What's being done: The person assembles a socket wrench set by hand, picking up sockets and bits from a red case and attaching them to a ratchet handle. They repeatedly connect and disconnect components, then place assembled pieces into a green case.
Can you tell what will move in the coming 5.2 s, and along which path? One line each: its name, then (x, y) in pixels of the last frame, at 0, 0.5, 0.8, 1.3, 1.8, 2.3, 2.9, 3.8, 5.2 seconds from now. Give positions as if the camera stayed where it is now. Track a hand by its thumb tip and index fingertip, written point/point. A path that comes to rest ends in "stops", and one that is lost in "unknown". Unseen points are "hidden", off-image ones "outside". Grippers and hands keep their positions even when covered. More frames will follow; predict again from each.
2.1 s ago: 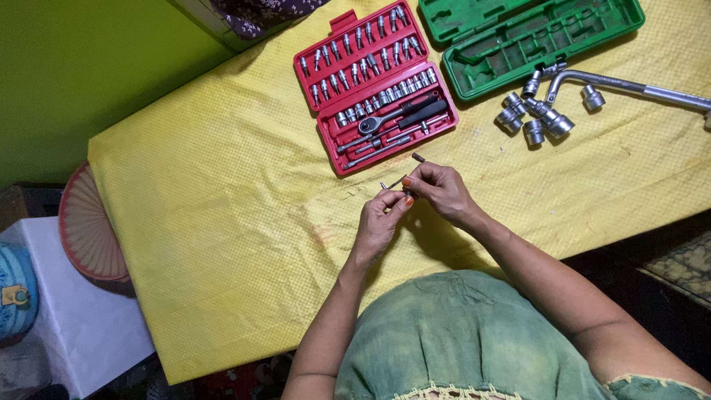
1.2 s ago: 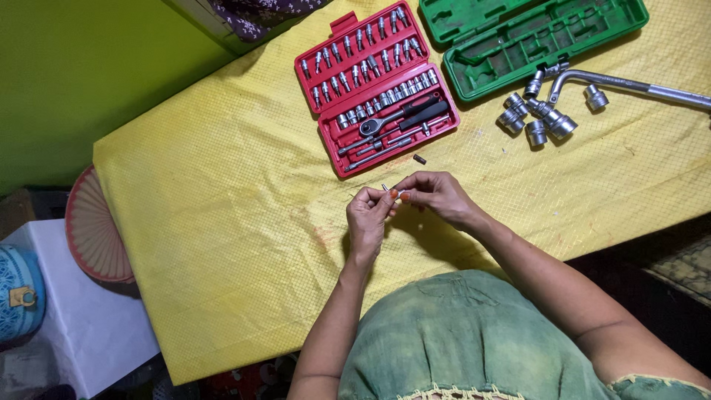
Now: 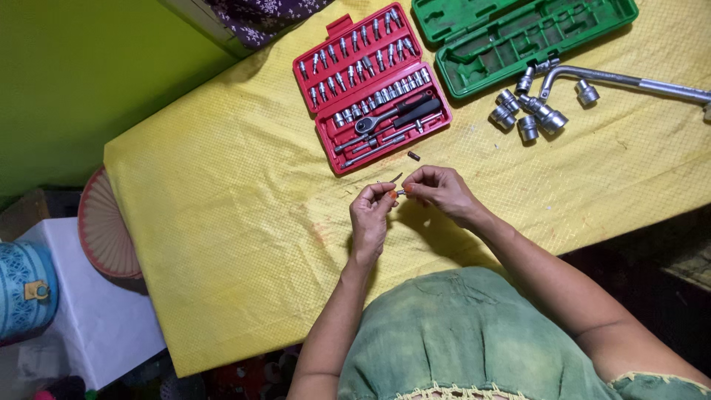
small chrome bit socket: (400, 192) (404, 200) (398, 203) (406, 193) (407, 193) (407, 193) (407, 193) (406, 183) (403, 177)
short dark hex bit: (413, 156) (413, 156) (413, 156) (413, 156) (407, 163) (395, 175) (432, 171) (415, 180) (414, 174)
left hand: (394, 193)/(394, 186) (395, 203)/(393, 197) (390, 205)/(390, 207) (395, 193)/(400, 194) (395, 191)/(394, 184) (383, 193)/(384, 184) (399, 191)/(397, 187) (395, 182)/(397, 177) (399, 180)/(394, 174)
right hand: (408, 189)/(406, 189) (407, 205)/(401, 195) (405, 201)/(401, 199) (428, 163)/(424, 161) (411, 166)/(413, 164) (404, 180)/(396, 170) (436, 175)/(431, 166) (417, 187)/(416, 181) (417, 181)/(415, 175)

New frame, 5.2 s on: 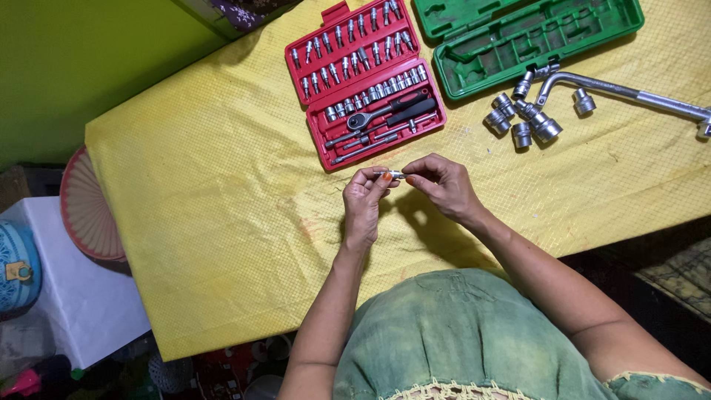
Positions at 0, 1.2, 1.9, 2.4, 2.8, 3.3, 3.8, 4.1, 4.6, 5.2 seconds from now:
small chrome bit socket: (394, 174) (395, 170) (398, 169) (391, 174) (399, 176) (400, 178) (396, 180) (358, 170) (356, 191) (358, 192)
short dark hex bit: (404, 176) (408, 170) (412, 168) (415, 163) (418, 161) (413, 167) (413, 171) (410, 178) hidden hidden
left hand: (389, 177)/(385, 170) (385, 175)/(388, 169) (400, 176)/(394, 163) (393, 175)/(392, 166) (400, 177)/(402, 170) (407, 184)/(402, 176) (405, 183)/(404, 174) (361, 176)/(360, 168) (361, 193)/(361, 186) (365, 194)/(364, 183)
right hand: (409, 179)/(406, 172) (411, 175)/(406, 166) (412, 173)/(408, 165) (418, 168)/(414, 159) (424, 162)/(412, 157) (422, 166)/(413, 162) (419, 168)/(411, 166) (415, 177)/(410, 173) (384, 179)/(385, 174) (388, 185)/(394, 179)

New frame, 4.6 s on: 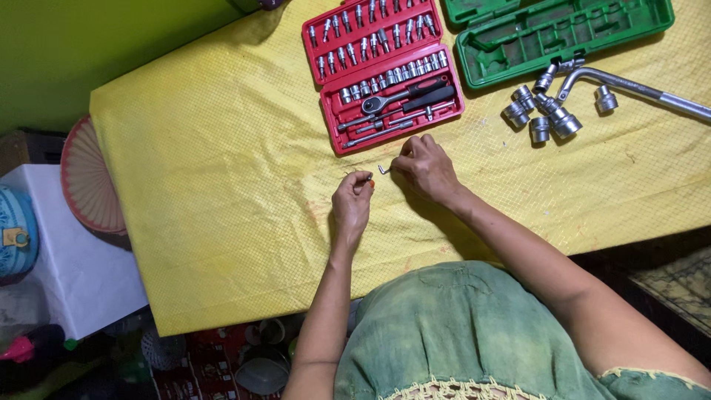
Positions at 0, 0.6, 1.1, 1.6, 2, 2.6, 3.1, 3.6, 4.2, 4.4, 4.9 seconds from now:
small chrome bit socket: (366, 179) (367, 181) (406, 190) (415, 185) (424, 182) (436, 177) (438, 166) (441, 164) (356, 138) (347, 123) (341, 113)
small L-shaped hex key: (386, 171) (391, 172) (397, 170) (398, 171) (406, 165) (402, 167) (392, 171) stops
left hand: (370, 182)/(370, 175) (374, 183)/(373, 171) (396, 175)/(394, 166) (390, 169)/(392, 169) (397, 172)/(399, 166) (401, 176)/(400, 169) (425, 177)/(427, 171) (425, 173)/(427, 166) (352, 140)/(355, 133) (344, 135)/(346, 130) (342, 135)/(342, 128)
right hand: (393, 169)/(395, 164) (398, 175)/(404, 169) (408, 170)/(404, 165) (409, 169)/(405, 165) (421, 162)/(416, 157) (436, 183)/(441, 181) (442, 168)/(438, 163) (443, 172)/(437, 158) (372, 137)/(362, 124) (367, 120)/(359, 117) (382, 120)/(371, 115)

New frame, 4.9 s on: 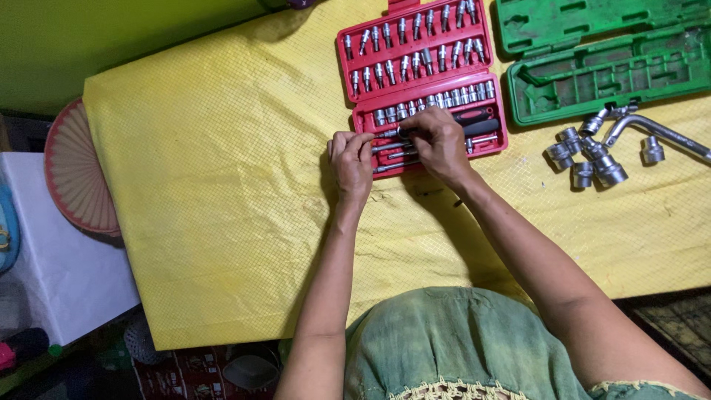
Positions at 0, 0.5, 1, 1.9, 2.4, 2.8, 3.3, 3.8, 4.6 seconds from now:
small chrome bit socket: (388, 133) (398, 147) stops
short dark hex bit: (458, 202) (455, 203) (451, 205) (427, 205) (422, 204) (417, 199) (408, 188) (404, 187) (384, 172)
left hand: (370, 144)/(370, 136) (424, 197)/(426, 191) (441, 214)/(442, 204) (419, 206)/(419, 200) (415, 204)/(415, 198) (412, 201)/(412, 194) (400, 193)/(399, 185) (380, 193)/(378, 186) (371, 189)/(370, 176)
right hand: (416, 133)/(405, 128) (458, 197)/(455, 193) (451, 202)/(450, 196) (435, 204)/(431, 200) (429, 206)/(426, 200) (426, 201)/(423, 196) (417, 190)/(412, 182) (416, 189)/(412, 184) (398, 179)/(396, 178)

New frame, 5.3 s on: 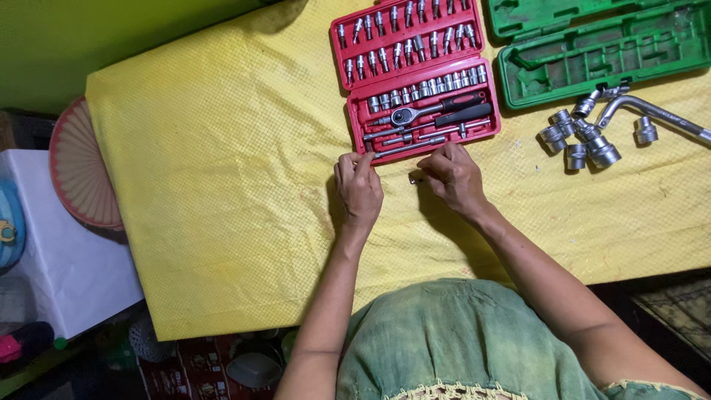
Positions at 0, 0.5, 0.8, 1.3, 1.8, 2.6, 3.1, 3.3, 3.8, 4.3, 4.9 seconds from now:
small L-shaped hex key: (416, 181) (415, 177) (410, 178) (383, 143) (382, 142) (391, 121) stops
large chrome socket: (575, 158) (575, 158) (575, 158) (575, 158) (575, 158) (575, 158) (575, 158) (575, 158) (575, 158) (570, 145) (563, 130)
left hand: (371, 169)/(370, 158) (410, 193)/(410, 176) (407, 186)/(404, 170) (371, 141)/(372, 130) (356, 152)/(368, 146) (369, 156)/(379, 139) (396, 165)/(400, 149) (418, 173)/(426, 158) (473, 194)/(481, 184) (516, 189)/(527, 179) (560, 169)/(564, 134)
right hand: (423, 171)/(423, 167) (424, 179)/(427, 173) (422, 181)/(422, 178) (402, 142)/(392, 140) (401, 137)/(391, 135) (406, 149)/(402, 136) (454, 157)/(444, 140) (473, 170)/(469, 155) (522, 191)/(528, 180) (603, 150)/(618, 133) (572, 141)/(581, 119)

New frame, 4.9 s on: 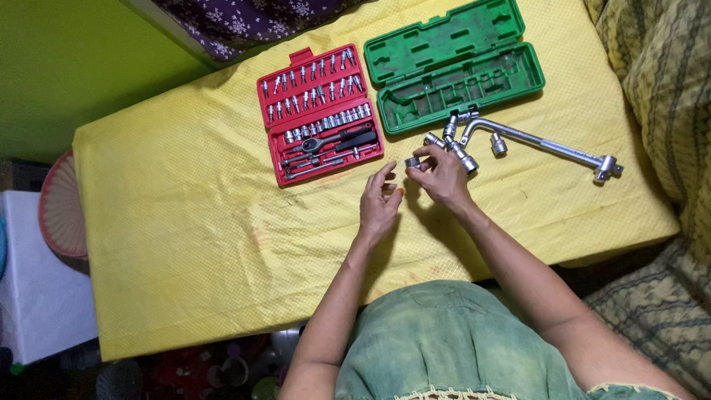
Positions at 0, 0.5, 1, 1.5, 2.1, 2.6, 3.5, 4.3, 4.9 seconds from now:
large chrome socket: (413, 163) (420, 171) (423, 158) (423, 155) (429, 146) (431, 144) (431, 139) (433, 150) (436, 156)
left hand: (401, 191)/(396, 163) (430, 182)/(422, 154) (420, 169)/(421, 143) (419, 144)/(430, 138) (421, 141)/(433, 135) (420, 141)/(433, 142) (426, 146)/(430, 146) (440, 155)/(434, 143) (425, 149)/(436, 166)
right hand: (411, 169)/(418, 153) (431, 161)/(430, 163) (431, 170)/(430, 149) (433, 143)/(434, 149) (436, 131)/(436, 139) (442, 141)/(434, 129) (441, 136)/(435, 124) (442, 130)/(439, 141) (447, 129)/(438, 148)

